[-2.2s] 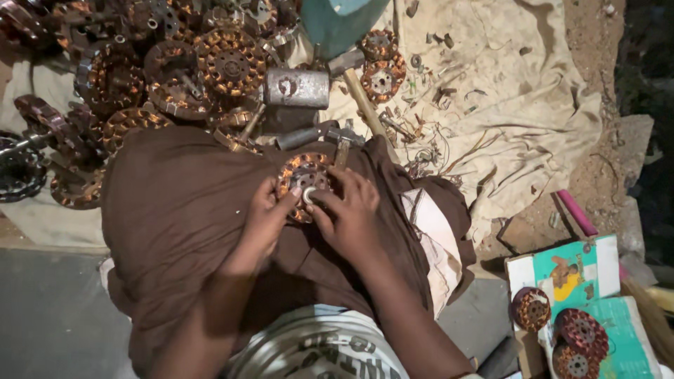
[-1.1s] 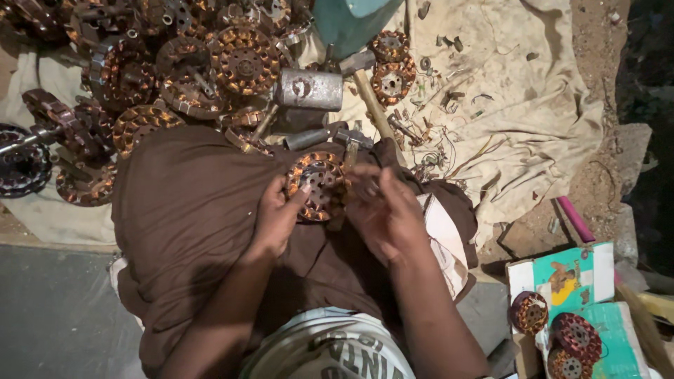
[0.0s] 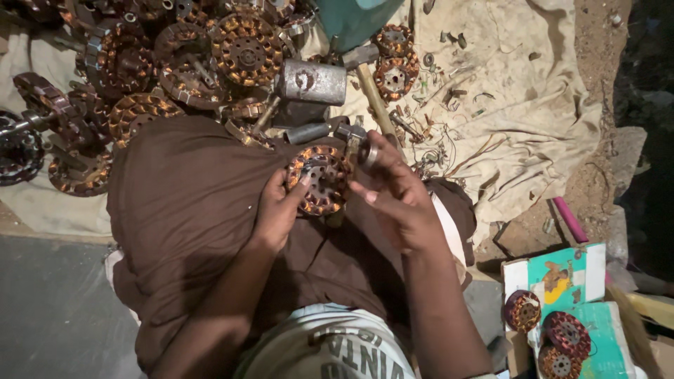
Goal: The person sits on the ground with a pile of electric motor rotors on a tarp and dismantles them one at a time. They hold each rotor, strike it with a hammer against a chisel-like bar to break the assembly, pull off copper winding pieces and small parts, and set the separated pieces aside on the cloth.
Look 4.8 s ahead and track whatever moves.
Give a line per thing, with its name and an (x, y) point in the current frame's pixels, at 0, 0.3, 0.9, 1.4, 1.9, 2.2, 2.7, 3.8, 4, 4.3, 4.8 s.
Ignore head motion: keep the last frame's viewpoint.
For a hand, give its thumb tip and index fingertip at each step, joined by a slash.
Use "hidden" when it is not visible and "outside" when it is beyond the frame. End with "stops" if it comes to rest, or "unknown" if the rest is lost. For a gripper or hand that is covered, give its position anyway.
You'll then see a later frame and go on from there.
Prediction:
copper-wound rotor disc: (320, 180) (319, 180) (319, 181) (317, 181) (315, 182) (316, 181) (327, 184) (323, 201) stops
small metal bearing ring: (369, 154) (368, 158) (370, 145) (375, 149) (373, 172) (400, 142) hidden hidden hidden hidden hidden
left hand: (306, 179)/(305, 176) (306, 179)/(304, 177) (304, 181)/(303, 178) (304, 182)/(301, 181) (304, 181)/(300, 181) (303, 182)/(300, 181) (310, 188)/(310, 166) (248, 178)/(321, 161) (273, 181)/(318, 157) (311, 200)/(316, 159) (318, 196)/(318, 172)
right hand: (374, 196)/(373, 159) (374, 198)/(374, 160) (380, 187)/(374, 150) (368, 190)/(377, 148) (375, 181)/(369, 181) (386, 168)/(407, 145) (341, 209)/(336, 193) (328, 259)/(329, 241) (335, 223)/(349, 194) (330, 193)/(337, 170) (401, 147)/(425, 120)

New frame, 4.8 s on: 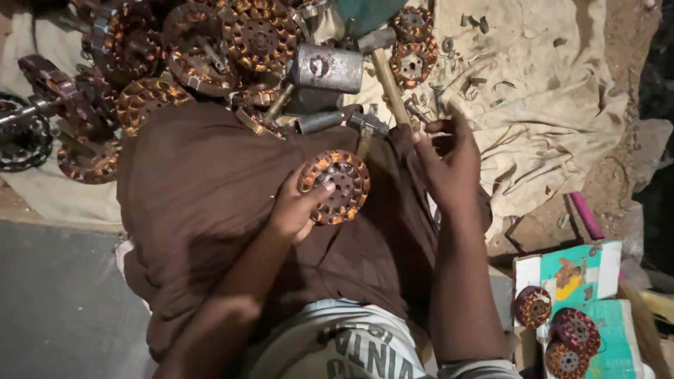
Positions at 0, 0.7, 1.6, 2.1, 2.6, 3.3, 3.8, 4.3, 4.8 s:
copper-wound rotor disc: (335, 187) (420, 88) (410, 63) stops
short grey metal pipe: (320, 121) (320, 121) (331, 121) (380, 119) (413, 144) (457, 38) (408, 183) (395, 178) (340, 154)
loose steel shaft: hidden hidden hidden hidden (377, 143) (426, 16) outside stops
copper-wound rotor with shaft: (260, 122) (260, 122) (260, 122) (260, 122) (260, 122) (260, 122) (263, 105) (289, 112) (285, 116)
left hand: (329, 187)/(329, 162) (302, 167)/(322, 167) (308, 75)/(304, 69) (331, 95)/(369, 113) (354, 95)/(352, 120) (226, 33)/(231, 35) (297, 107)/(293, 98) (251, 61)/(254, 65) (217, 57)/(237, 61)
right hand: (418, 139)/(444, 110) (443, 122)/(410, 122) (337, 140)/(330, 116) (370, 137)/(380, 105) (403, 140)/(417, 132) outside/(460, 4) (427, 161)/(413, 164) (384, 190)/(394, 167) (339, 170)/(341, 149)

